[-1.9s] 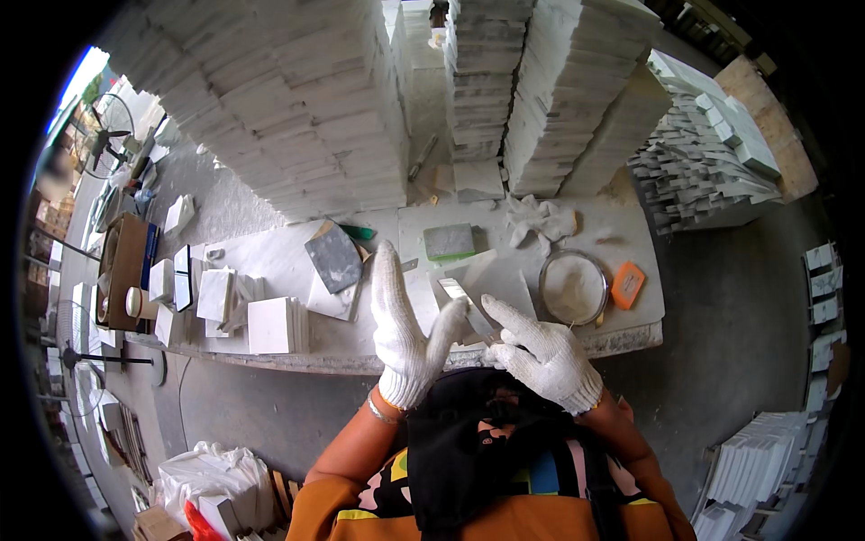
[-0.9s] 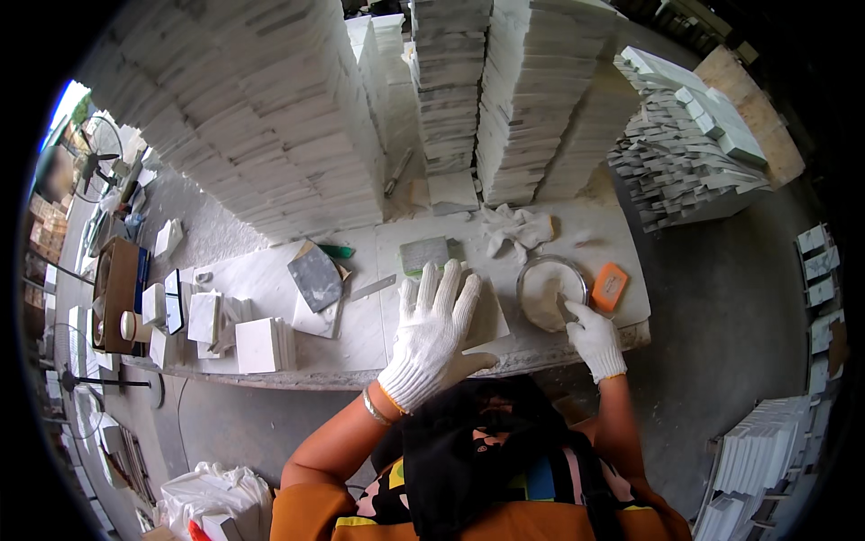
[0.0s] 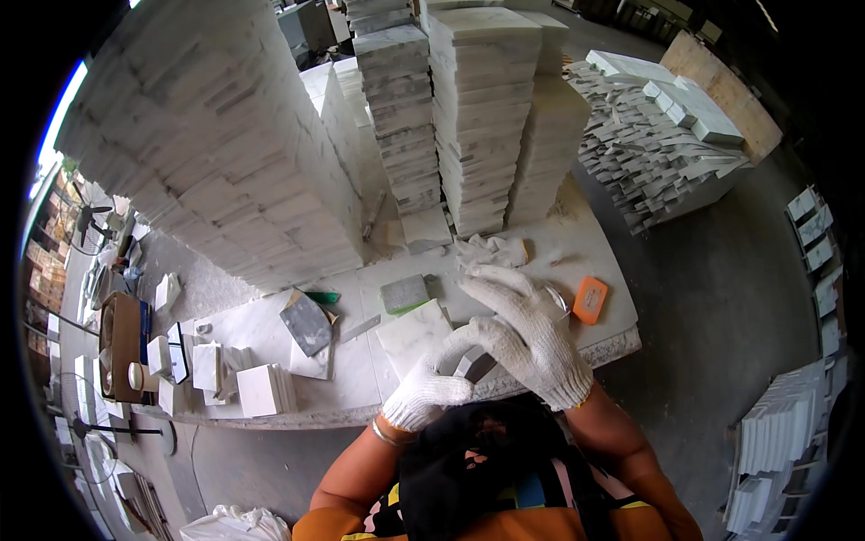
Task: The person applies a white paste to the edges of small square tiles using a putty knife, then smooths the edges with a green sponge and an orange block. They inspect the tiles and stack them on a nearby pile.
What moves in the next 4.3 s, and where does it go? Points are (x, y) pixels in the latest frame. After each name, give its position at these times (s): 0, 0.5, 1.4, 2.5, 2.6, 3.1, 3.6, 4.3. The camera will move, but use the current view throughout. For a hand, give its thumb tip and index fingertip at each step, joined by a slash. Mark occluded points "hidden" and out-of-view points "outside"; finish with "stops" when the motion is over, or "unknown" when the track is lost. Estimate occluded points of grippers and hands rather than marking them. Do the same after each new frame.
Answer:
gray veined marble tile: (474, 362) (478, 368) (480, 333) (467, 335) (460, 332) (443, 318) (446, 309) (475, 309)
left hand: (472, 391)/(489, 325) (414, 320)/(502, 333) (394, 327)/(461, 330) (441, 351)/(449, 319) (435, 348)/(444, 318) (419, 331)/(433, 303) (428, 327)/(443, 307) (460, 354)/(425, 289)
right hand: (480, 321)/(479, 277) (515, 325)/(508, 286) (513, 306)/(520, 319) (511, 335)/(499, 318) (505, 351)/(497, 339) (510, 361)/(511, 297) (463, 353)/(486, 269) (510, 319)/(505, 289)

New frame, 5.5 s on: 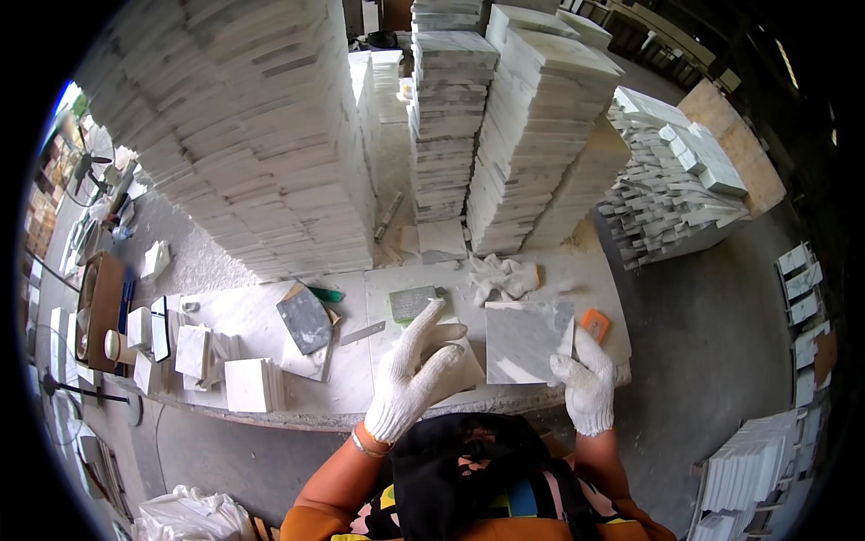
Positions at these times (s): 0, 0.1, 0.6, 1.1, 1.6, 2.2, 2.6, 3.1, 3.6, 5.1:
gray veined marble tile: (528, 342) (528, 340) (431, 252) (440, 241) stops
left hand: (451, 357)/(434, 305) (456, 356)/(440, 306) (412, 261)/(419, 261) (429, 240)/(427, 247) (429, 256)/(412, 238) (427, 257)/(421, 237) (455, 262)/(462, 247) (458, 259)/(460, 254) (381, 280)/(379, 265) (437, 378)/(423, 331)
right hand: (555, 361)/(559, 320) (552, 360)/(555, 319) (555, 327)/(549, 296) (572, 333)/(563, 317) (556, 328)/(549, 312) (553, 332)/(544, 320) (558, 331)/(548, 320) (543, 328)/(535, 315) (546, 336)/(539, 322) (491, 376)/(494, 350)

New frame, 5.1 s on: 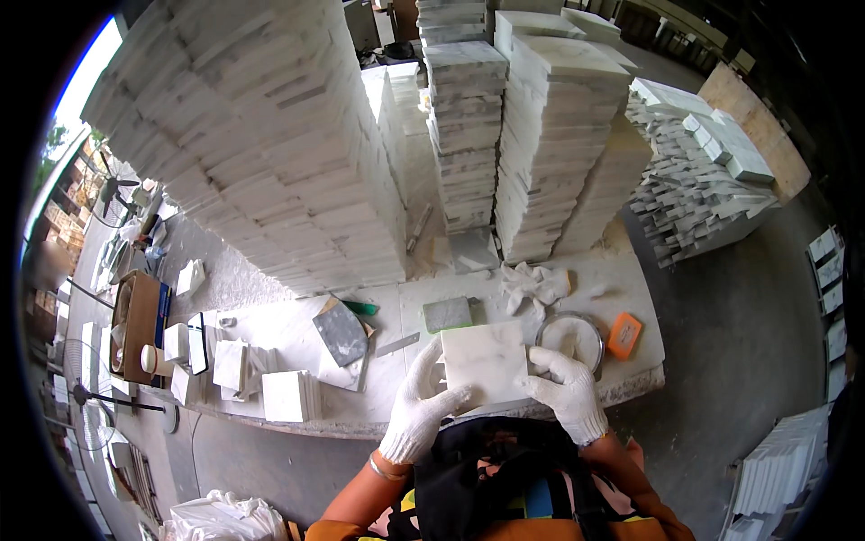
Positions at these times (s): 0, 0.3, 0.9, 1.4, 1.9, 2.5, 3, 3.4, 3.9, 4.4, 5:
white square marble tile: (484, 362) (488, 383) (498, 378) (486, 368) (487, 367) (476, 353) (488, 363) (488, 369) (416, 364) (346, 411) (396, 391)
left hand: (467, 388)/(454, 342) (482, 396)/(484, 364) (482, 390)/(489, 358) (471, 378)/(478, 345) (469, 378)/(473, 344) (459, 367)/(465, 330) (468, 374)/(472, 339) (471, 382)/(477, 343) (407, 382)/(414, 342) (347, 429)/(352, 389) (394, 411)/(395, 374)
right hand: (521, 385)/(524, 358) (519, 375)/(520, 343) (543, 332)/(539, 307) (545, 385)/(537, 352) (543, 371)/(534, 337) (549, 390)/(546, 361) (523, 388)/(539, 329) (545, 380)/(539, 345) (449, 364)/(445, 329) (368, 392)/(364, 376) (434, 376)/(424, 366)

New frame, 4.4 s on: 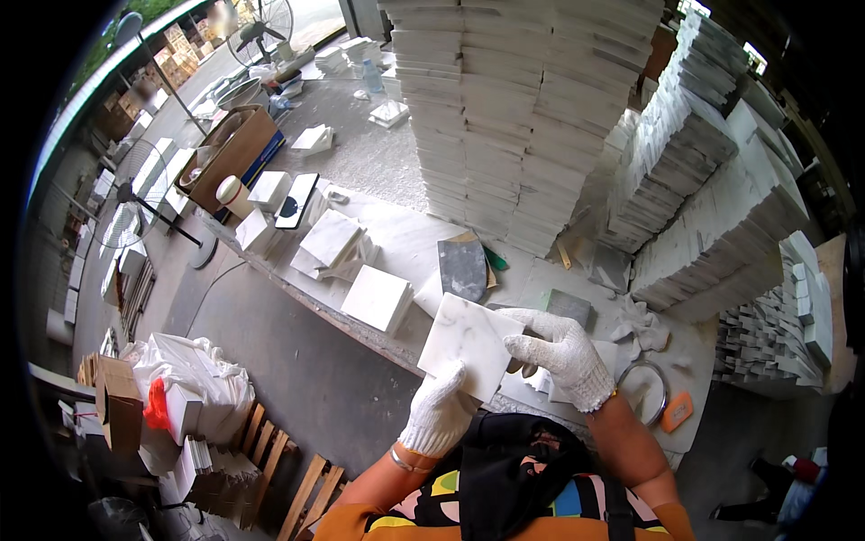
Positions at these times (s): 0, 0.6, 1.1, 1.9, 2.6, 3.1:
white square marble tile: (469, 346) (529, 352) (589, 378) (596, 380) stops
green sanding sponge with gray face: (568, 308) (568, 308) (568, 308) (568, 308) (576, 294) (640, 377)
left hand: (461, 364)/(469, 327) (513, 370)/(518, 335) (559, 376)/(567, 331) (561, 418)/(594, 354) (568, 412)/(599, 356) (570, 415)/(604, 360)
right hand: (510, 340)/(498, 322) (574, 356)/(557, 342) (605, 404)/(598, 394) (595, 333)/(603, 304) (578, 322)/(585, 293) (635, 394)/(644, 370)

